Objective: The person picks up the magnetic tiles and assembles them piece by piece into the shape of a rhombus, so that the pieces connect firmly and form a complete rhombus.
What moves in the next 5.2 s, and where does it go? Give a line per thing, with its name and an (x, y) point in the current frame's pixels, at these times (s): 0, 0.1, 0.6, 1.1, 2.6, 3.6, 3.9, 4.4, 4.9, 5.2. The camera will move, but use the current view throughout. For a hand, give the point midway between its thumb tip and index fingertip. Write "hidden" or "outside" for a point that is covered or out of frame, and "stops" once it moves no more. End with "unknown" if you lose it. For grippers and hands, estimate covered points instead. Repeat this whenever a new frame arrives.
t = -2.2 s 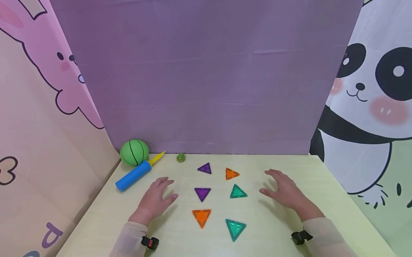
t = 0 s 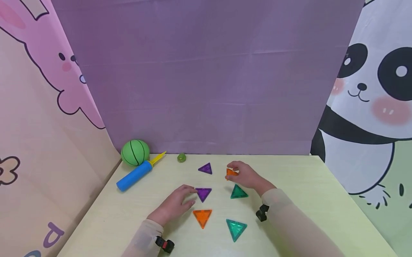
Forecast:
purple triangular magnetic tile: (203, 193) (203, 193) (203, 193) (202, 192) (189, 192) stops
left hand: (204, 193) (205, 193) (210, 196) (209, 200) (198, 196) stops
right hand: (234, 170) (232, 170) (227, 169) (225, 169) (217, 171) (217, 176) stops

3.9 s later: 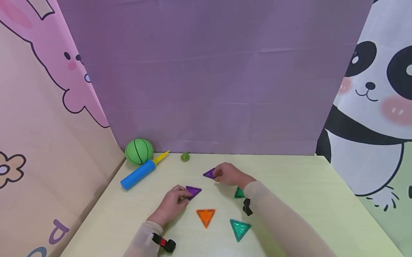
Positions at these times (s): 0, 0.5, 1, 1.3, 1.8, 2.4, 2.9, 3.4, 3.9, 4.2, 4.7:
purple triangular magnetic tile: (210, 173) (211, 175) (211, 175) (211, 176) (212, 177) (211, 177) (211, 177) (212, 178) (210, 182) (209, 182) (207, 185)
purple triangular magnetic tile: (192, 191) (193, 192) (193, 192) (193, 192) (195, 193) (198, 192) (200, 193) (204, 193) stops
left hand: (199, 195) (200, 196) (200, 196) (199, 194) (200, 195) (203, 196) (206, 197) (209, 198) stops

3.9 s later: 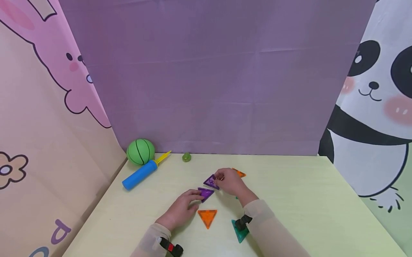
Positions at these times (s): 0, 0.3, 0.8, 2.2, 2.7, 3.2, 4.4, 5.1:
purple triangular magnetic tile: (205, 193) (206, 194) (207, 194) (211, 195) (214, 194) stops
orange triangular magnetic tile: (207, 216) (207, 216) (207, 216) (207, 216) (207, 216) (208, 217) (205, 211) (202, 203)
left hand: (210, 198) (210, 198) (211, 198) (210, 197) (214, 202) (218, 210) (217, 211) (213, 202)
right hand: (221, 178) (220, 179) (219, 181) (226, 188) (230, 186) stops

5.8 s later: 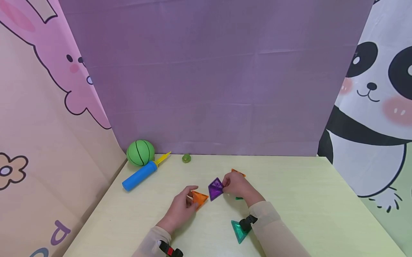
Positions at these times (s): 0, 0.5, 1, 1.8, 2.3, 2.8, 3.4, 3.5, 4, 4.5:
purple triangular magnetic tile: (216, 184) (215, 185) (212, 187) (208, 190) stops
purple triangular magnetic tile: (214, 193) (212, 194) (209, 196) (205, 201) stops
right hand: (230, 187) (229, 188) (226, 190) (222, 194) (220, 195) stops

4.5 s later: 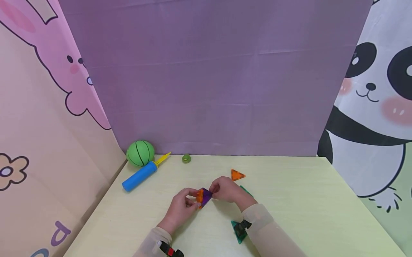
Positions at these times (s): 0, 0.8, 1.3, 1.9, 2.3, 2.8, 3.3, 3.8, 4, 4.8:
green triangular magnetic tile: (238, 233) (238, 233) (238, 233) (238, 233) (238, 233) (238, 233) (242, 230) (239, 228) (237, 224) (234, 218)
left hand: (208, 195) (207, 195) (207, 193) (219, 200) (231, 214) (242, 233) (246, 243) (243, 239) (242, 237) (239, 232)
right hand: (218, 193) (219, 192) (228, 190) (241, 190) (246, 191) (247, 192) (248, 193) (250, 194) (250, 194) (250, 189)

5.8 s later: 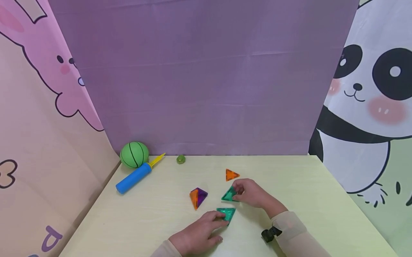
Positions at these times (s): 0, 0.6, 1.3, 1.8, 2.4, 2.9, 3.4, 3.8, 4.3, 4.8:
green triangular magnetic tile: (230, 196) (227, 198) (225, 200) stops
right hand: (239, 192) (236, 195) (235, 198) (235, 200) (235, 202) (235, 196) (242, 180) (243, 174) (241, 172) (237, 173)

